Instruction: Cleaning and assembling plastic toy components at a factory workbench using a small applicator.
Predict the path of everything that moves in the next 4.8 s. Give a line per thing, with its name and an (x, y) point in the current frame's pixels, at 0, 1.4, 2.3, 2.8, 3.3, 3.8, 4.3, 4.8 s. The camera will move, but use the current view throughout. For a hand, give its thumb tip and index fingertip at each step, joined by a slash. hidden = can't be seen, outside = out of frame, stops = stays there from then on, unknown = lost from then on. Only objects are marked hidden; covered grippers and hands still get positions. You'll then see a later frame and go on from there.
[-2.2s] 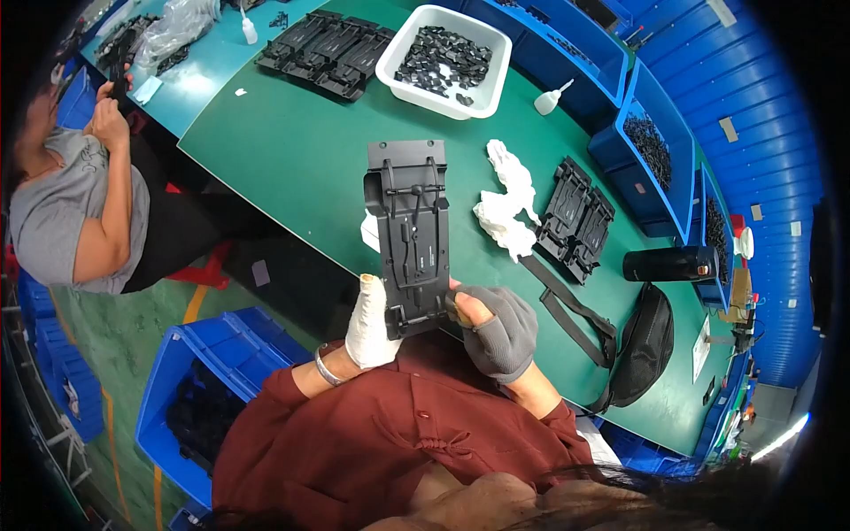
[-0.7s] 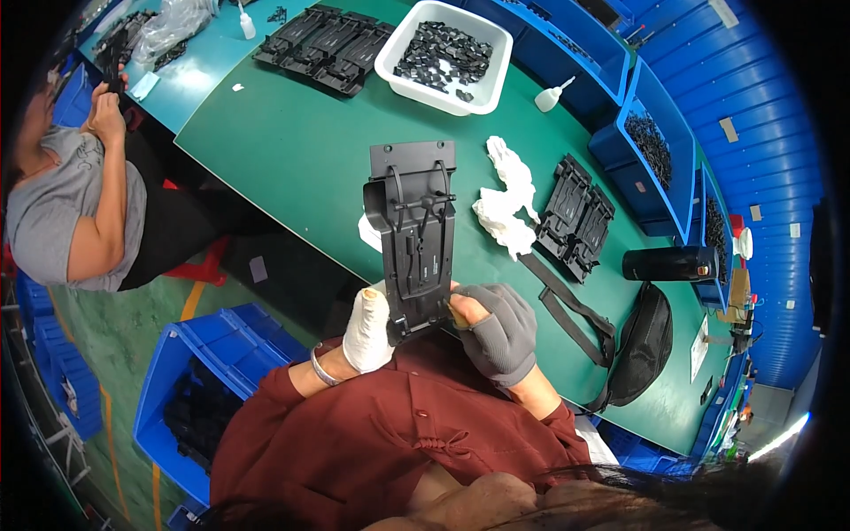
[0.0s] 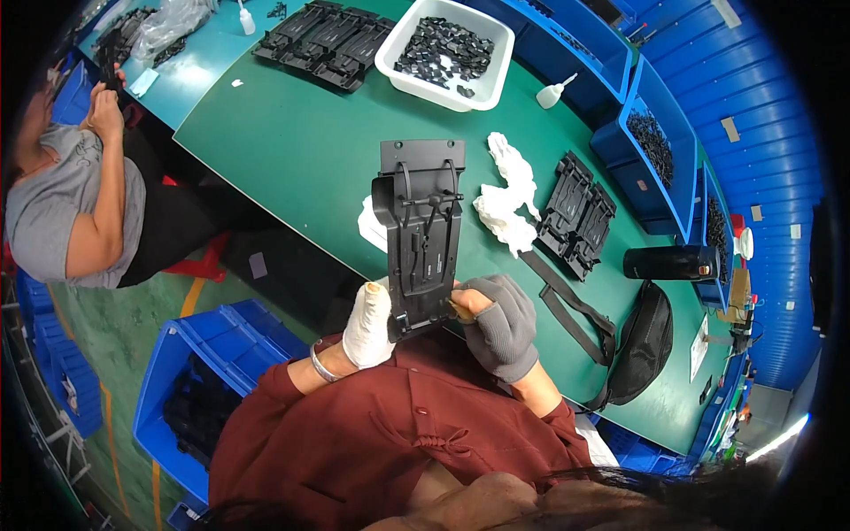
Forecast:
black plastic toy car chassis: (421, 236) (431, 236) (422, 236) (430, 233) (434, 228) (436, 195) (467, 184) (487, 199)
small thin applicator stick: (448, 303) (451, 301) (450, 300) (452, 299) (457, 291) (504, 253) (513, 266) (540, 277)
left hand: (366, 284)/(443, 272) (376, 270)/(444, 268) (373, 274)/(435, 264) (376, 261)/(440, 267) (384, 253)/(441, 254) (387, 196)/(463, 210) (415, 174)/(497, 194) (435, 187)/(517, 209)
right hand: (461, 302)/(459, 294) (468, 303)/(465, 290) (469, 306)/(468, 290) (470, 305)/(471, 290) (473, 300)/(475, 285) (512, 275)/(520, 244) (520, 285)/(525, 259) (548, 296)/(553, 274)

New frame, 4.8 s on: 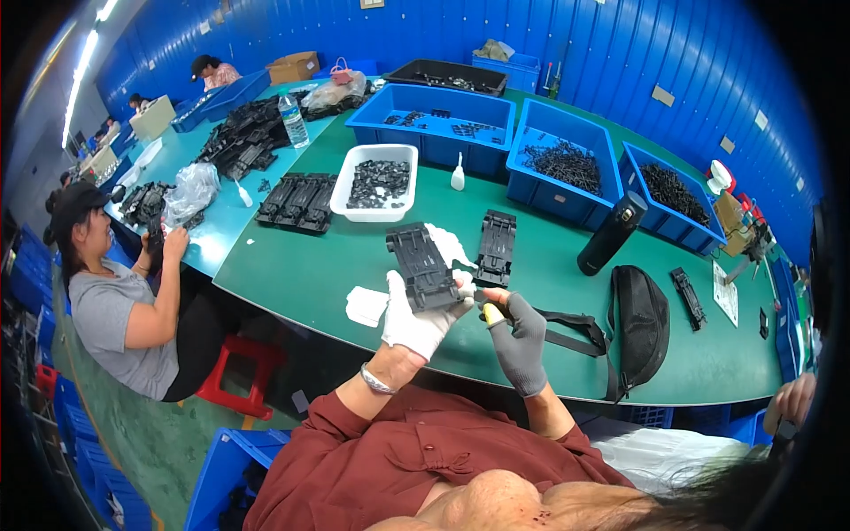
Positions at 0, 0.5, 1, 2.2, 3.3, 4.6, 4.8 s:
black plastic toy car chassis: (422, 267) (434, 272) (441, 281) (439, 277) (555, 251) (538, 254) (538, 254)
small thin applicator stick: (478, 300) (475, 309) (464, 322) (482, 317) hidden hidden hidden
left hand: (387, 273)/(445, 263) (399, 296)/(452, 285) (411, 316)/(459, 307) (400, 314)/(456, 299) (499, 275)/(532, 286) (306, 305)/(318, 292) (301, 278)/(305, 267)
right hand: (492, 311)/(487, 293) (487, 318)/(486, 304) (480, 333)/(473, 313) (489, 325)/(488, 305) (545, 289)/(570, 275) (477, 383)/(457, 363) (641, 364)/(606, 320)

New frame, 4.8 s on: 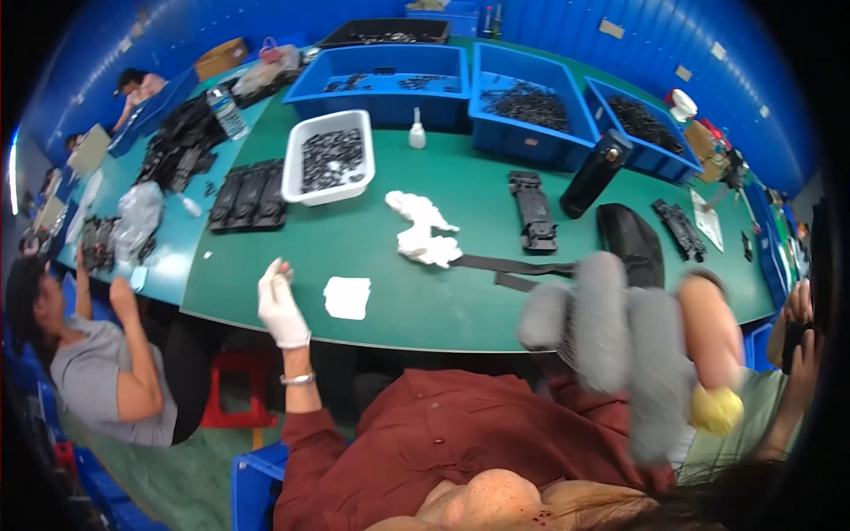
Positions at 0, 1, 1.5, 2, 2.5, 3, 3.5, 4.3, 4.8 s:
left hand: (275, 275)/(277, 262) (264, 396)/(250, 384) (305, 500)/(294, 505) (298, 489)/(286, 483) (312, 488)/(296, 498) (317, 490)/(307, 497) (271, 487)/(260, 486) (416, 356)/(412, 330) (446, 355)/(440, 325)
right hand: (718, 364)/(704, 334) (405, 390)/(403, 393) (400, 415)/(402, 416) (377, 446)/(388, 445) (382, 440)/(393, 441) (456, 304)/(429, 315) (483, 354)/(480, 357) (495, 291)/(495, 284) (483, 323)/(485, 317)

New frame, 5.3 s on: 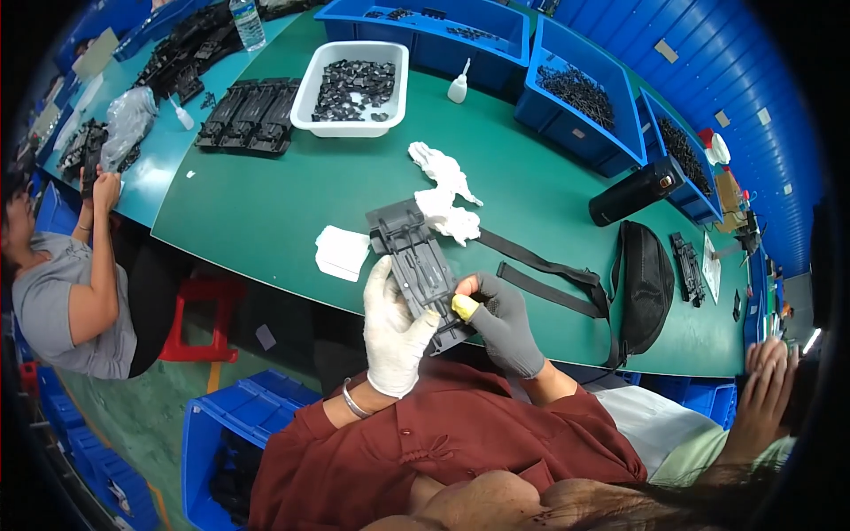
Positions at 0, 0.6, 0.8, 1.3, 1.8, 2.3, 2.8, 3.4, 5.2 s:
black plastic toy car chassis: (422, 275) (461, 267) (466, 266) (473, 278) (478, 283) (404, 289) (231, 309) (201, 314) (205, 330)
small thin applicator stick: hidden (476, 294) (477, 295) (479, 300) (483, 290) (486, 281) (415, 266) (355, 250) (355, 243)
left hand: (439, 310)/(392, 256) (445, 297)/(452, 282) (459, 299)/(458, 285) (458, 296)/(457, 298) (455, 304)/(454, 305) (401, 337)/(364, 268) (272, 323)/(263, 282) (258, 336)/(240, 292) (224, 366)/(254, 304)
right hand: (460, 302)/(459, 299) (489, 289)/(482, 285) (484, 293)/(475, 287) (493, 308)/(494, 298) (480, 323)/(473, 312) (495, 291)/(499, 283) (428, 271)/(429, 264) (371, 250)/(370, 242) (372, 246)/(365, 235)

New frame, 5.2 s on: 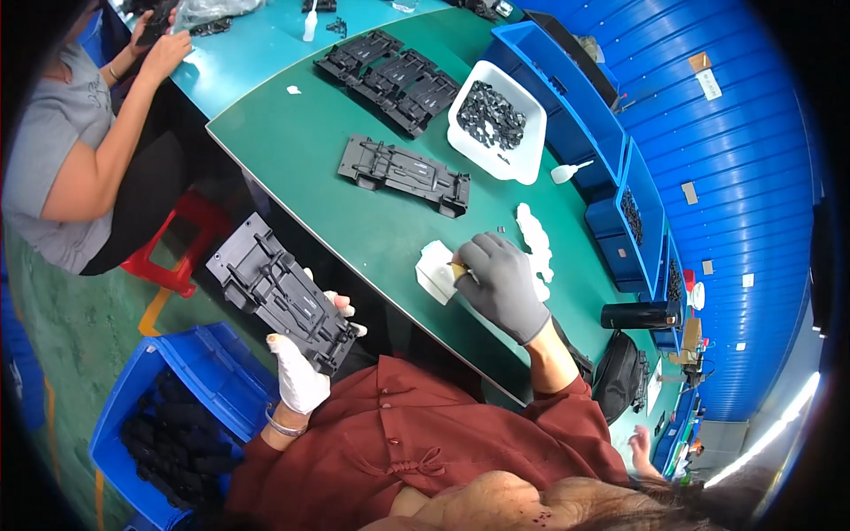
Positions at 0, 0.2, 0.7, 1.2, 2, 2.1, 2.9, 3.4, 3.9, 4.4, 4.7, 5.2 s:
black plastic toy car chassis: (283, 295) (281, 304) (276, 333) (287, 337) (343, 318) (344, 319) (359, 322) (365, 322) (371, 323) (370, 322) (371, 321) (378, 321)
small thin applicator stick: (450, 264) (455, 262) (437, 265) (428, 293) (411, 345) (412, 348) (416, 370) (418, 375) (416, 370) (415, 368) stops
left hand: (263, 337)/(306, 272) (253, 339)/(298, 279) (252, 361)/(296, 325) (272, 371)/(311, 330) (302, 342)/(370, 324) (302, 342)/(373, 325) (321, 367)/(396, 328) (328, 368)/(405, 336) (331, 362)/(406, 337) (336, 365)/(406, 338) (341, 367)/(407, 340) (348, 367)/(409, 341)
right hand: (464, 275)/(466, 263) (468, 269)/(470, 262) (454, 267)/(452, 257) (453, 266)/(452, 261) (423, 352)/(425, 344) (422, 351)/(424, 344) (424, 364)/(432, 364) (432, 374)/(430, 365) (432, 369)/(425, 360) (431, 370)/(424, 360) (428, 368)/(422, 357) (433, 365)/(421, 352)

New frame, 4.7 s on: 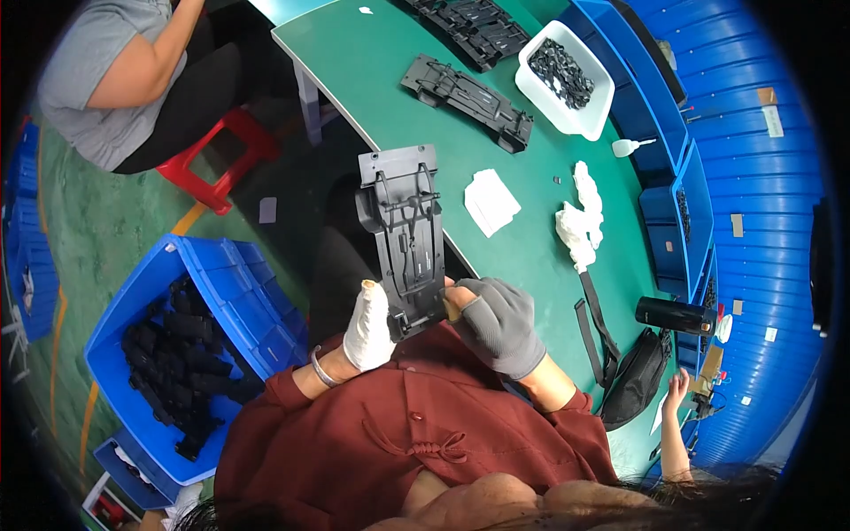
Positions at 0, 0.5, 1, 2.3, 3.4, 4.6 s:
black plastic toy car chassis: (406, 240) (414, 242) (416, 241) (426, 245) (427, 244) (471, 241)
small thin applicator stick: (442, 299) (448, 298) (448, 298) (447, 298) (450, 301) (489, 309)
left hand: (363, 281)/(439, 272) (371, 282)/(441, 274) (377, 283)/(443, 276) (385, 280)/(439, 280) (385, 274)/(443, 280) (426, 269)/(483, 279)
right hand: (456, 306)/(453, 289) (461, 305)/(453, 283) (459, 305)/(457, 286) (458, 308)/(453, 289) (461, 306)/(459, 293) (499, 311)/(503, 302)

